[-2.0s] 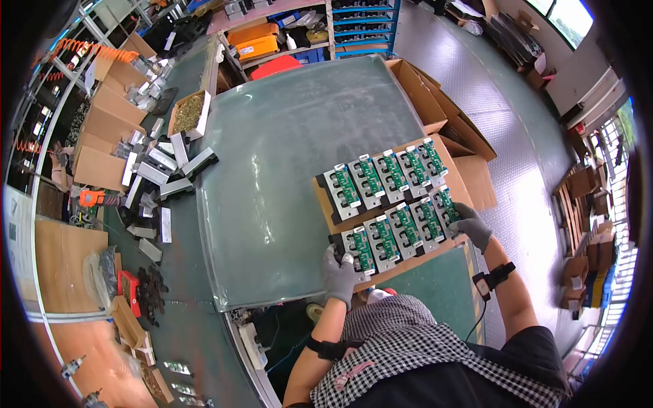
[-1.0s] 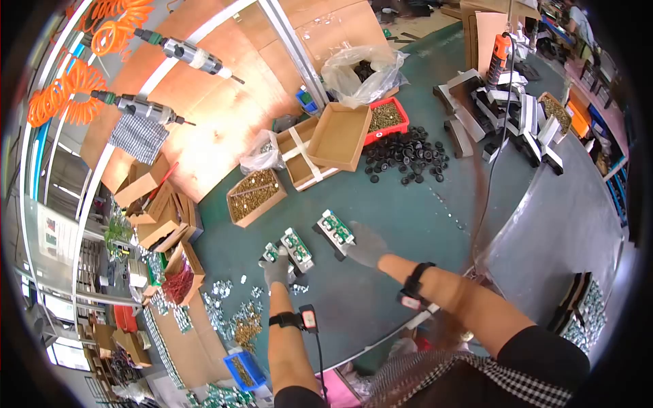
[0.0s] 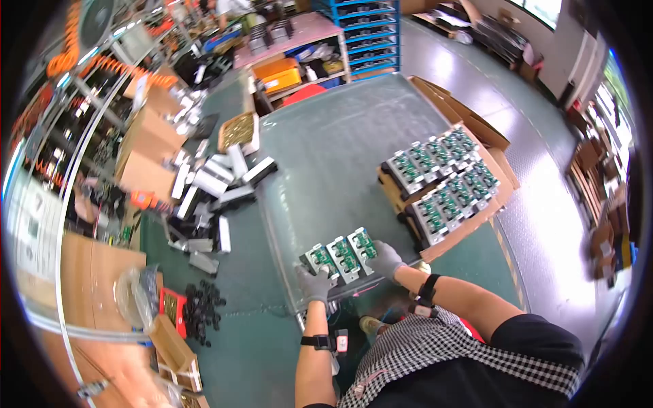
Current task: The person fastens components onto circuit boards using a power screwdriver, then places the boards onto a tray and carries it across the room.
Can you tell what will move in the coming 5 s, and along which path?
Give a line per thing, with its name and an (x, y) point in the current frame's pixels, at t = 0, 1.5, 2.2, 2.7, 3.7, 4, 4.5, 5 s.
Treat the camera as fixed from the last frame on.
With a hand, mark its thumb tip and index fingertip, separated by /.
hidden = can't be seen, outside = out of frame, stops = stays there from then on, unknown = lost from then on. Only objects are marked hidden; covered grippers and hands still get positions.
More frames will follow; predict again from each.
green circuit board on metal bracket: (321, 264) (371, 244) (371, 244) (371, 244) (385, 239) (374, 228) (298, 288) (266, 357)
green circuit board on metal bracket: (345, 259) hidden (430, 221) stops
green circuit board on metal bracket: (364, 249) (407, 168) (407, 168) (406, 174) stops
left hand: (325, 270)/(296, 264) (451, 165)/(446, 154) (404, 184)/(380, 195) (413, 190)/(391, 194) (389, 240)/(367, 226) (379, 244)/(355, 223) (315, 298)/(287, 299) (282, 357)/(260, 369)
right hand: (366, 260)/(369, 246) (500, 165)/(497, 161) (482, 128)/(479, 124) (474, 140)/(470, 130) (502, 142)/(501, 140) (510, 141)/(508, 139) (489, 125)/(483, 122) (485, 138)/(481, 134)

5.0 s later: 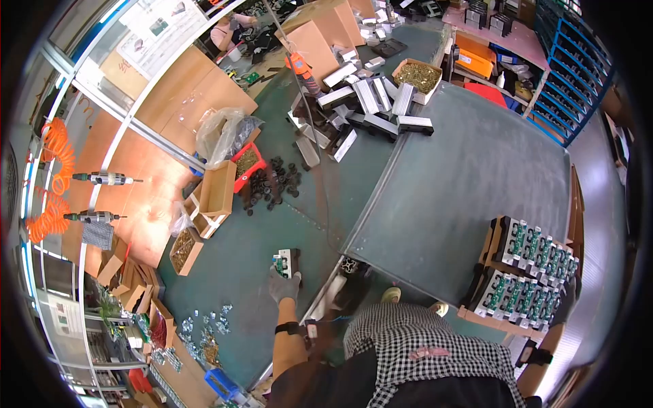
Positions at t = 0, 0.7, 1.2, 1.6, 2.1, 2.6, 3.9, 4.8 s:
thin metal tool: hidden hidden hidden hidden (502, 335) (489, 339) (545, 376) (555, 395)
left hand: (298, 275)/(272, 268) (436, 252)/(431, 246) (490, 252)/(490, 263) (484, 255)/(484, 263) (315, 330)/(318, 328) (319, 323)/(317, 317) (523, 349)/(528, 338) (486, 305)/(488, 292)
right hand: (575, 281)/(575, 274) (574, 304)/(570, 302) (565, 298)/(556, 299) (526, 337)/(524, 337) (463, 334)/(466, 326) (455, 339)/(460, 332) (545, 385)/(543, 376) unknown

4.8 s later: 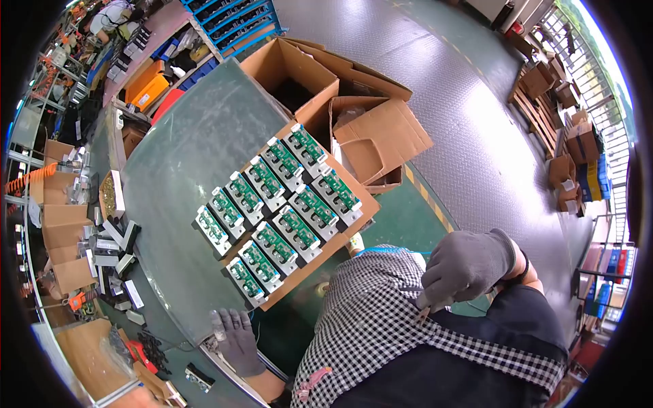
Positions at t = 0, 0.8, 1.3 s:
left hand: (214, 327)/(213, 311) (208, 299)/(215, 291) (213, 252)/(234, 246)
right hand: (437, 307)/(425, 305) (379, 157)/(364, 153) (342, 153)/(328, 166)

